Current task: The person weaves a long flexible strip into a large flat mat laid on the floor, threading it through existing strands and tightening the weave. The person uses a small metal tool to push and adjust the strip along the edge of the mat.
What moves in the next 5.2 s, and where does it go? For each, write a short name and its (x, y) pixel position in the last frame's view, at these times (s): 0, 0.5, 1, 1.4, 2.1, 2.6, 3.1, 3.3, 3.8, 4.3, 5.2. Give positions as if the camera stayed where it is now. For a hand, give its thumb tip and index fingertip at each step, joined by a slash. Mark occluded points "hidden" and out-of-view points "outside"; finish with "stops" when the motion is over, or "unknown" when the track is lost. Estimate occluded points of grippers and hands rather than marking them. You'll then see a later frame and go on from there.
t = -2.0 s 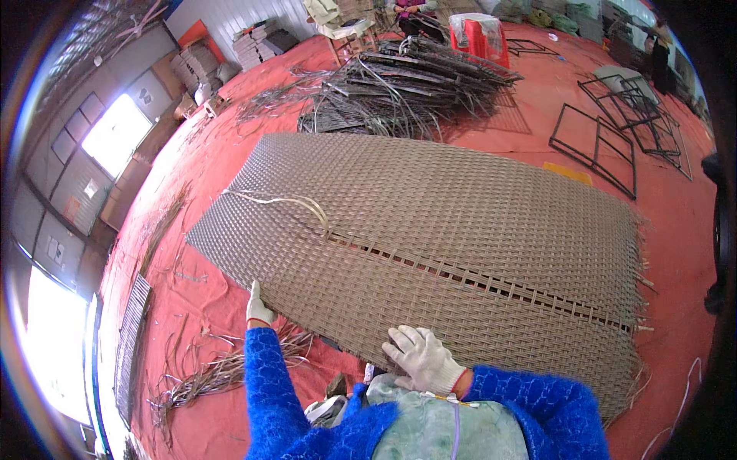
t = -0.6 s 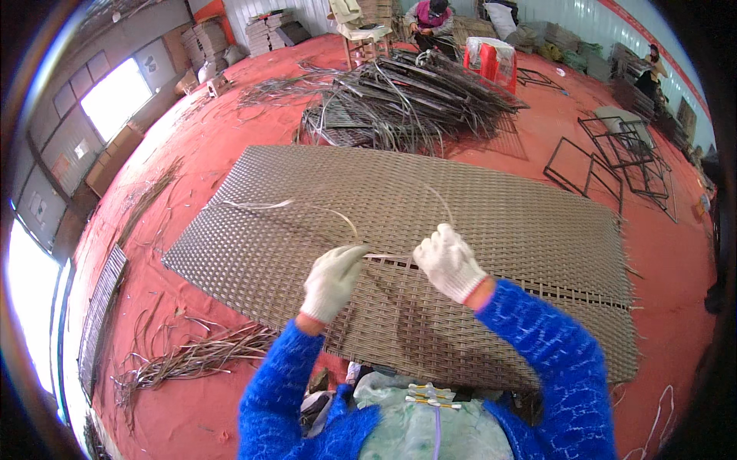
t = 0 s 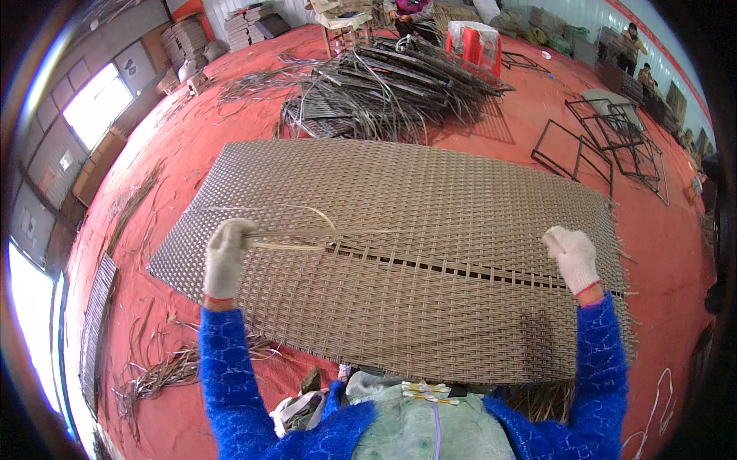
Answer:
long tan rattan strip: (294, 239) (256, 238) (239, 219) (208, 241) (216, 219) (229, 200) (234, 203) (238, 201) (239, 200) (246, 199) (253, 188)
left hand: (242, 229)/(251, 229) (339, 267)/(346, 251) (339, 265)/(342, 260) (317, 253)/(311, 254) (331, 253)/(324, 252) (342, 254)/(342, 248) (344, 261)/(352, 255) (349, 253)/(358, 244) (362, 249)/(357, 248) (369, 256)/(364, 254) (383, 258)/(387, 253)
right hand: (543, 240)/(548, 243) (379, 283)/(375, 277) (382, 274)/(381, 270) (361, 263)/(367, 258) (353, 264)/(364, 261) (366, 247)/(371, 249) (378, 255)/(382, 256) (378, 250)/(383, 251) (380, 264)/(390, 263) (382, 268)/(389, 262) (395, 244)/(403, 221)

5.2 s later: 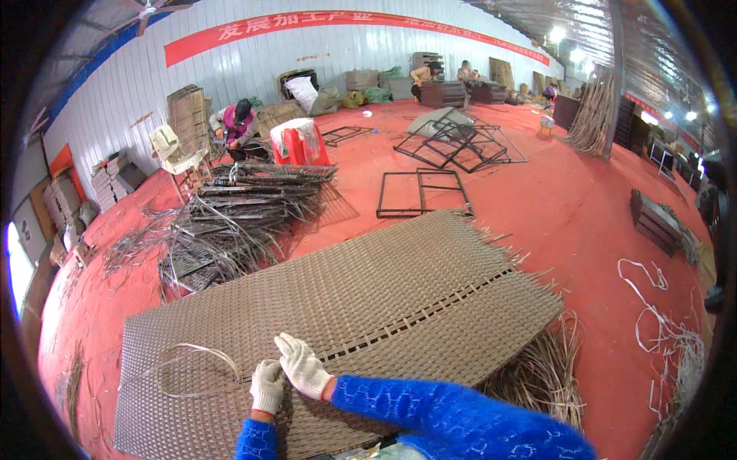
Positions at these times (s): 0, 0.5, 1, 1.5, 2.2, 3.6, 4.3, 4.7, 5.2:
long tan rattan strip: (161, 355) (162, 356) (166, 353) (161, 358) (160, 360) (172, 354) (182, 348) (179, 347) (188, 346)
left hand: (283, 373)/(283, 367) (287, 375)/(282, 374) (294, 373)/(290, 372) (294, 373)/(289, 372) (296, 372)/(288, 369) (301, 361)/(295, 365) (307, 367)/(301, 366) (313, 364)/(308, 360) (327, 343)/(326, 338)
right hand: (284, 358)/(279, 337) (295, 375)/(303, 369) (300, 368)/(300, 356) (302, 371)/(309, 368) (304, 371)/(308, 368) (323, 366)/(327, 362) (317, 368)/(323, 364) (317, 356)/(321, 353) (340, 345)/(345, 343)

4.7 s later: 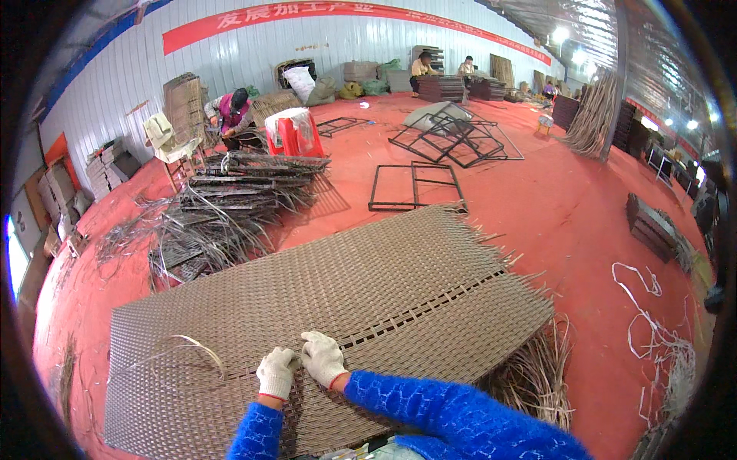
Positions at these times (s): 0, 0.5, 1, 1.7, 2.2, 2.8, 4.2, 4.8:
long tan rattan strip: (165, 343) (173, 343) (168, 342) (169, 341) (173, 337) stops
left hand: (298, 362)/(293, 358) (312, 342)/(311, 336) (313, 356)/(309, 356) (322, 348)/(322, 342) (327, 340)/(327, 337) (332, 351)/(327, 350) (353, 337)/(347, 338) (359, 338)/(350, 337)
right hand: (302, 353)/(306, 351) (325, 344)/(330, 341) (326, 360)/(332, 354) (323, 338)/(327, 338) (338, 351)/(345, 346) (336, 354)/(347, 349) (366, 342)/(372, 340) (367, 337)/(369, 336)

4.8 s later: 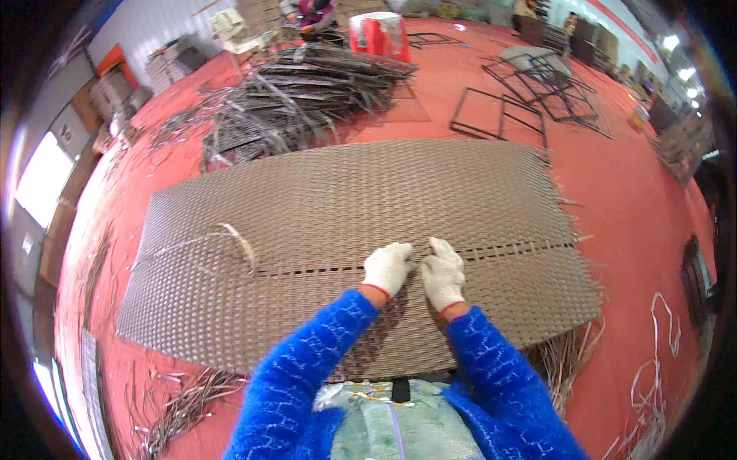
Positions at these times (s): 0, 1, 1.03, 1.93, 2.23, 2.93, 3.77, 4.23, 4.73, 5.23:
large brown woven mat: (349, 253) (349, 253) (349, 253) (349, 253) (349, 253) (349, 253) (313, 268) (333, 268) (335, 262) (335, 262)
long tan rattan strip: (214, 228) (195, 250) (199, 253) (296, 273) (321, 270) (380, 266) (405, 267) (414, 277) (396, 277) (397, 278)
left hand: (415, 264)/(406, 259) (203, 281)/(199, 275) (200, 282)/(194, 276) (233, 271)/(236, 261) (244, 273)/(242, 270) (222, 282)/(221, 278) (188, 348)/(198, 339) (183, 333)/(187, 346) (248, 279)/(254, 272) (249, 281)/(254, 276)
right hand: (423, 264)/(425, 263) (434, 245)/(439, 248) (444, 242)/(449, 245) (460, 266)/(462, 261) (451, 262)/(453, 261) (523, 211)/(523, 225) (449, 264)/(457, 260) (437, 282)/(445, 281) (413, 278)/(419, 279) (421, 258)/(427, 269)

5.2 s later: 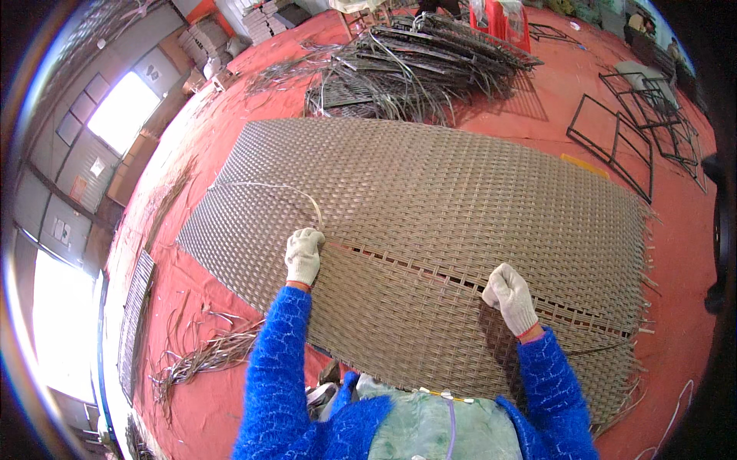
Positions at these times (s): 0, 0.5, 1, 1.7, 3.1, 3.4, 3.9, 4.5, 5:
long tan rattan strip: (463, 283) (461, 285) (458, 286) (466, 290) (446, 209) (460, 202) (455, 203) (459, 203) (469, 192)
left hand: (315, 244)/(321, 241) (338, 250)/(347, 248) (340, 252)/(350, 248) (360, 252)/(368, 250) (456, 289)/(458, 283) (465, 293)/(466, 287) (459, 283)/(456, 281) (468, 291)/(464, 289) (490, 288)/(493, 283)
right hand: (492, 272)/(494, 285) (483, 274)/(489, 286) (481, 271)/(487, 286) (489, 276)/(493, 285) (498, 307)/(499, 304) (492, 299)/(495, 296) (481, 304)/(494, 299) (478, 300)/(493, 297) (519, 283)/(523, 283)

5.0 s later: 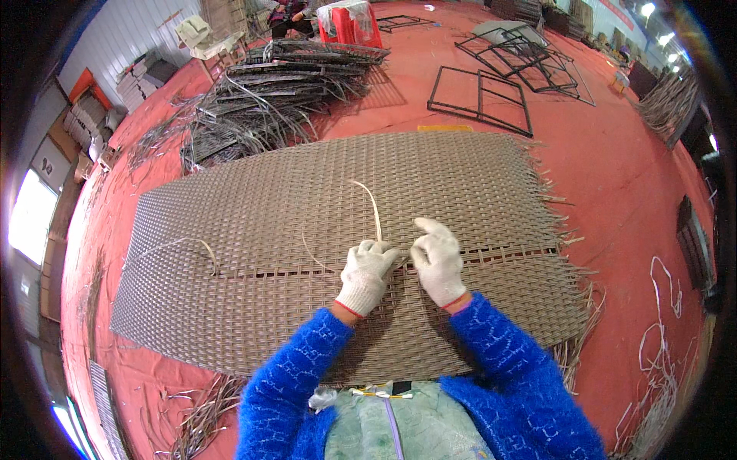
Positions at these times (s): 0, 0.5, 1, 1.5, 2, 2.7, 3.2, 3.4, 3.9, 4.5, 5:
long tan rattan strip: (336, 186) (331, 200) (330, 201) (334, 206) (327, 213) (321, 216) (317, 219) (312, 218) (313, 218) (315, 217) (451, 263)
left hand: (393, 263)/(393, 258) (392, 265)/(391, 260) (397, 268)/(399, 263) (436, 252)/(436, 250) (419, 262)/(422, 257) (447, 260)/(444, 252) (446, 256)/(441, 252) (448, 260)/(444, 258) (459, 262)/(456, 255) (474, 249)/(472, 244) (515, 241)/(515, 239)
right hand: (416, 247)/(419, 246) (423, 272)/(427, 267) (417, 273)/(424, 270) (467, 247)/(469, 245) (444, 271)/(448, 266) (479, 241)/(483, 244) (467, 265)/(471, 261) (464, 268)/(470, 263) (473, 251)/(478, 251) (547, 251)/(549, 263) (545, 265)/(550, 273)

